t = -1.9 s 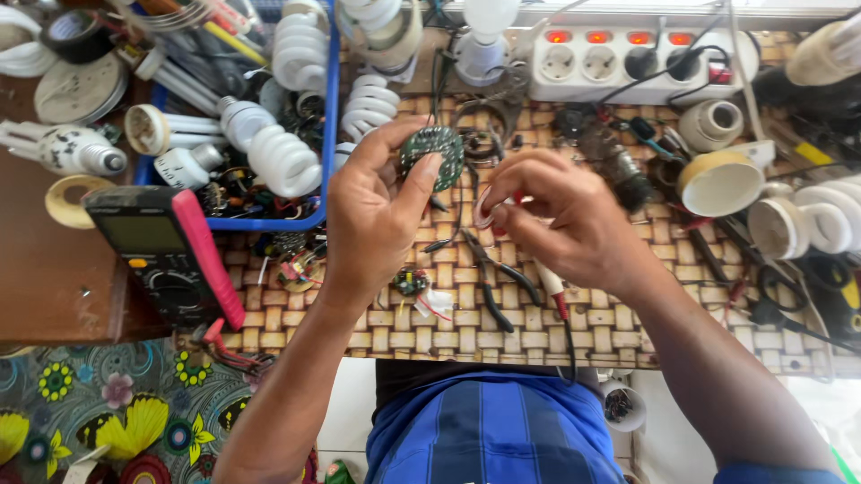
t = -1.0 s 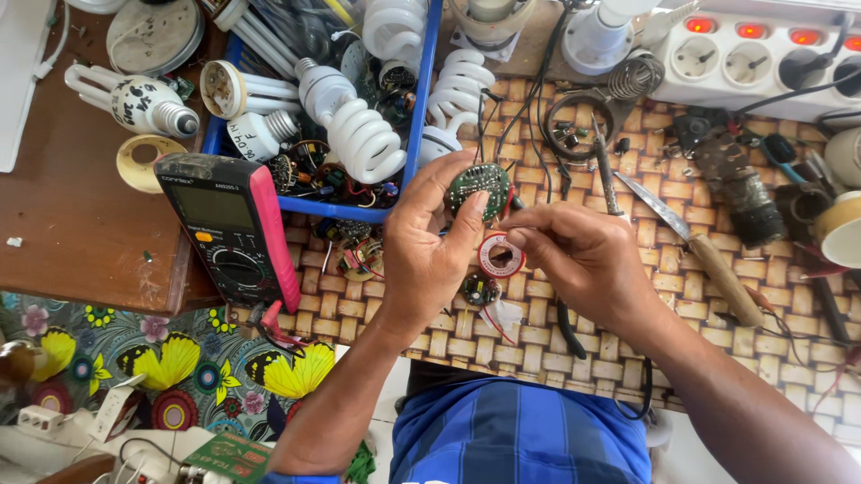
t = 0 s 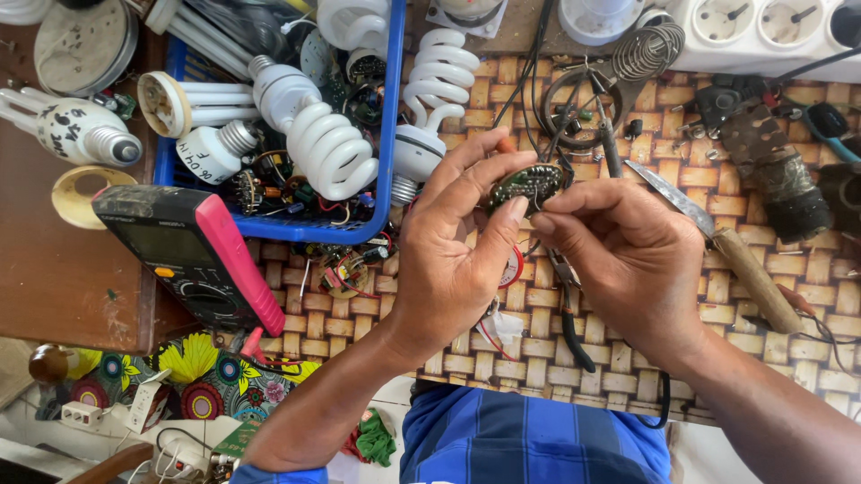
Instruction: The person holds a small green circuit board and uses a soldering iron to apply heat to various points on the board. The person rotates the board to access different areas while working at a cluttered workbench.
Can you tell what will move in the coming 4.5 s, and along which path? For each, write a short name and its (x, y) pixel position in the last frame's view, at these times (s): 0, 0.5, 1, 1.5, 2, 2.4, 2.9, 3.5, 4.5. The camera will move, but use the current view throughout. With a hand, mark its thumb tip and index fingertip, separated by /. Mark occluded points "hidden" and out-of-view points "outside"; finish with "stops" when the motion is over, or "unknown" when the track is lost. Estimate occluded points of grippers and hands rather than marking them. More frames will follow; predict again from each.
small round green circuit board: (526, 187) (545, 181) (549, 175) (540, 175) (539, 173) (539, 170) (538, 173) (533, 175) (522, 174)
soldering iron with white collar: (612, 155) (612, 155) (612, 155) (612, 155) (612, 155) (612, 155) (612, 155) (612, 155) (621, 218)
left hand: (517, 201)/(528, 160) (540, 190)/(546, 154) (554, 193)/(550, 149) (547, 187)/(544, 152) (543, 183)/(535, 152) (546, 183)/(538, 149) (549, 187)/(541, 150) (544, 184)/(543, 153) (535, 182)/(543, 157)
right hand: (541, 220)/(553, 209) (563, 204)/(579, 202) (560, 203)/(580, 195) (548, 208)/(568, 198) (557, 199)/(573, 187) (562, 201)/(577, 192) (558, 201)/(577, 192) (557, 208)/(576, 194) (604, 262)/(651, 239)

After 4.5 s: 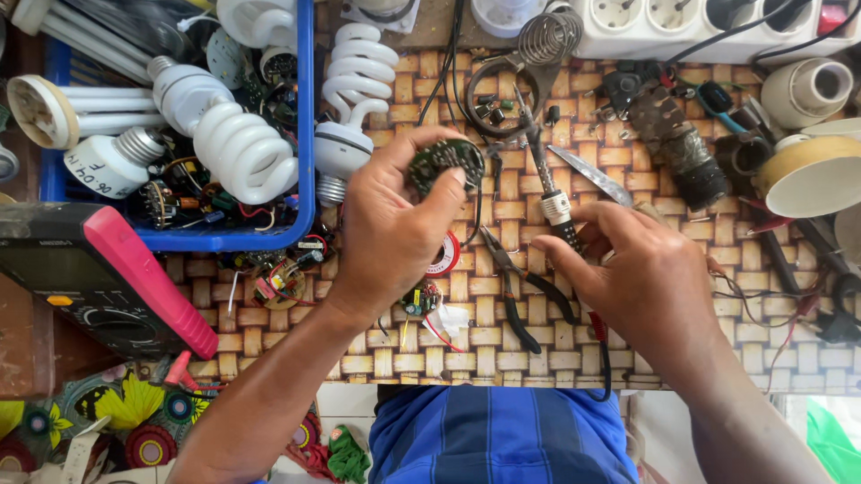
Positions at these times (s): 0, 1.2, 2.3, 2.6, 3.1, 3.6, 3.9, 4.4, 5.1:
small round green circuit board: (445, 165) (403, 149) (420, 83) (418, 75) (420, 83) (453, 109) (455, 119) (460, 121) (457, 127)
soldering iron with white collar: (554, 206) (564, 212) (580, 147) (574, 154) (575, 157) (594, 140) (530, 122) stops
left hand: (458, 172)/(464, 147) (413, 152)/(415, 135) (434, 92)/(428, 52) (430, 80)/(434, 60) (434, 90)/(425, 60) (467, 113)/(466, 86) (466, 125)/(463, 95) (469, 126)/(464, 97) (465, 133)/(465, 104)
right hand: (538, 247)/(578, 220) (577, 239)/(609, 207) (585, 165)/(614, 151) (578, 177)/(610, 155) (579, 180)/(611, 155) (542, 172)/(561, 162) (487, 156)/(504, 157) (499, 147)/(505, 140) (496, 153)/(499, 159)

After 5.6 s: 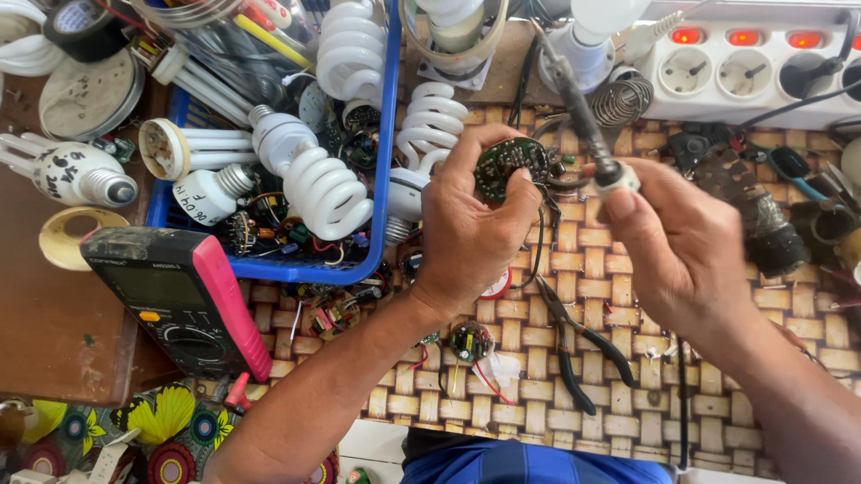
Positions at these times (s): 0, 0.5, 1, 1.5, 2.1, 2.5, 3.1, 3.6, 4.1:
small round green circuit board: (511, 168) (488, 147) (486, 147) (485, 144) (491, 146) (490, 147) (492, 142) stops
soldering iron with white collar: (609, 172) (632, 175) (647, 198) (639, 210) (636, 210) (634, 206) (639, 201) stops
left hand: (522, 176)/(521, 146) (501, 156)/(495, 122) (498, 154)/(493, 123) (499, 154)/(494, 125) (503, 157)/(498, 124) (503, 156)/(498, 128) (504, 150)/(498, 117) stops
right hand: (619, 195)/(594, 175) (635, 199)/(644, 162) (641, 220)/(656, 183) (634, 226)/(653, 193) (631, 225)/(645, 193) (630, 217)/(643, 188) (626, 213)/(652, 183) stops

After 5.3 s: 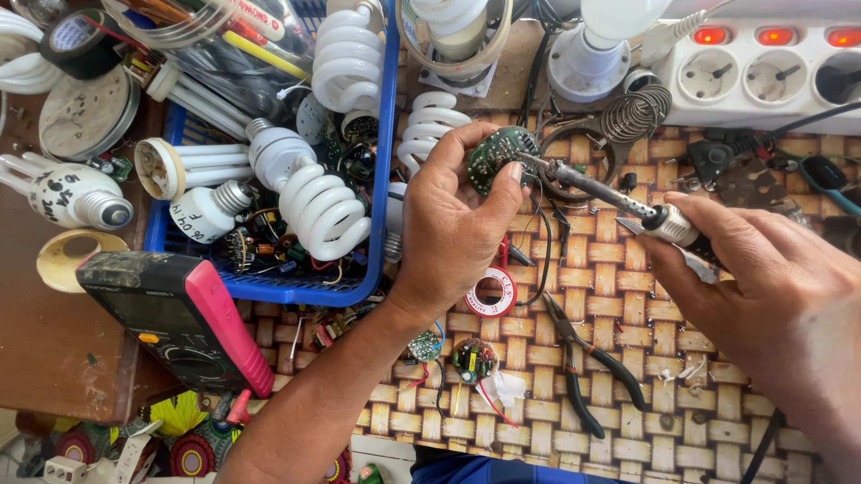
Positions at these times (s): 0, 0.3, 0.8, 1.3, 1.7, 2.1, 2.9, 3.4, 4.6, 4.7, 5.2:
left hand: (517, 168)/(504, 134) (518, 168)/(511, 138) (520, 167)/(512, 135) (514, 167)/(504, 135) (516, 167)/(505, 134) (517, 167)/(509, 133) (514, 166)/(505, 133) (521, 171)/(516, 138) (513, 177)/(520, 142) stops
right hand: (646, 237)/(673, 199) (648, 234)/(678, 201) (652, 230)/(682, 202) (645, 234)/(680, 203) (646, 233)/(678, 201) (646, 234)/(679, 205) (657, 236)/(682, 206) (660, 233)/(679, 209) (677, 234)/(676, 208) (676, 234)/(678, 209) (666, 241)/(679, 206)

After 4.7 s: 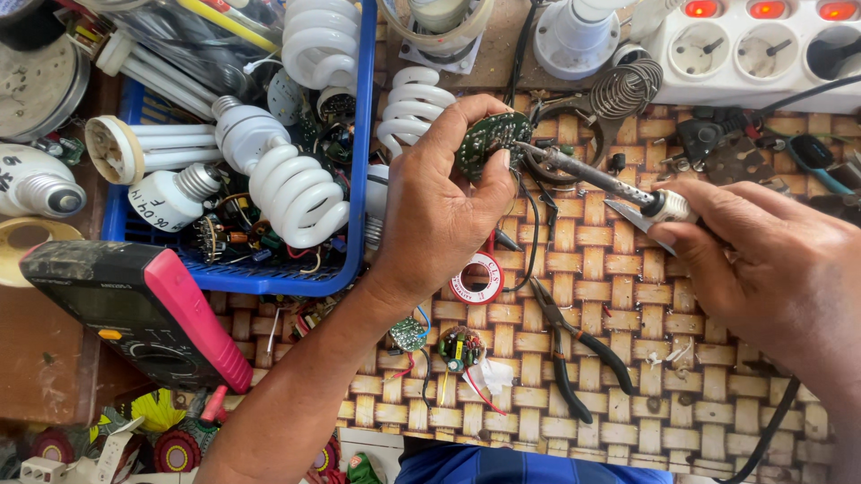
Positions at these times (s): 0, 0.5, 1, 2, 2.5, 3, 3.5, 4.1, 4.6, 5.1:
small round green circuit board: (492, 144) (492, 144) (492, 143) (493, 144) (492, 143) (491, 141) (493, 138) (561, 203) (553, 199) (500, 156)
soldering iron with white collar: (655, 203) (653, 206) (654, 207) (655, 206) (658, 205) (657, 201) (670, 198) (635, 205) (624, 211) (678, 206)
left hand: (499, 157)/(508, 117) (499, 158)/(506, 122) (503, 157)/(507, 120) (503, 158)/(503, 123) (505, 157)/(502, 121) (506, 154)/(501, 118) (504, 149)/(494, 115) (570, 213)/(556, 182) (562, 208)/(543, 175) (514, 167)/(492, 136)
right hand: (668, 214)/(669, 189) (658, 221)/(671, 186) (657, 226)/(663, 192) (659, 226)/(672, 191) (662, 222)/(675, 188) (661, 215)/(672, 185) (670, 212)/(676, 182) (578, 239)/(603, 229) (592, 241)/(590, 225) (666, 236)/(684, 184)

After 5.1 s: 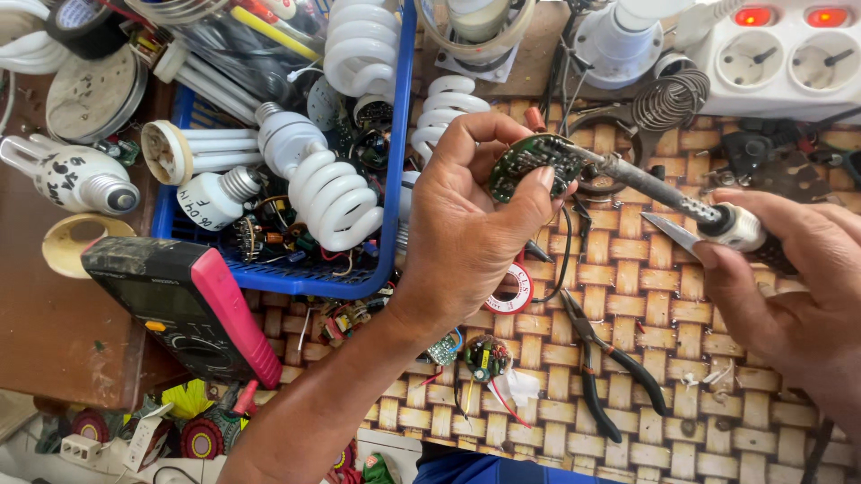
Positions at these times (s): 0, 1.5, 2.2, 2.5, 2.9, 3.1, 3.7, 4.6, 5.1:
small round green circuit board: (535, 165) (593, 231) (550, 192) (585, 224) (593, 221) (598, 221) (594, 225) stops
soldering iron with white collar: (720, 221) (690, 207) (743, 228) (669, 222) (667, 224) (670, 219) (655, 218) (682, 209) (687, 208)
left hand: (548, 176)/(528, 145) (611, 243)/(604, 211) (563, 201)/(549, 170) (596, 234)/(579, 206) (602, 233)/(583, 205) (608, 237)/(590, 202) stops
right hand: (705, 250)/(727, 198) (629, 231)/(648, 216) (685, 272)/(710, 218) (606, 250)/(638, 241) (619, 238)/(642, 222) (624, 236)/(643, 223) (631, 239)/(637, 232) (621, 238)/(630, 249) (619, 239)/(628, 249)

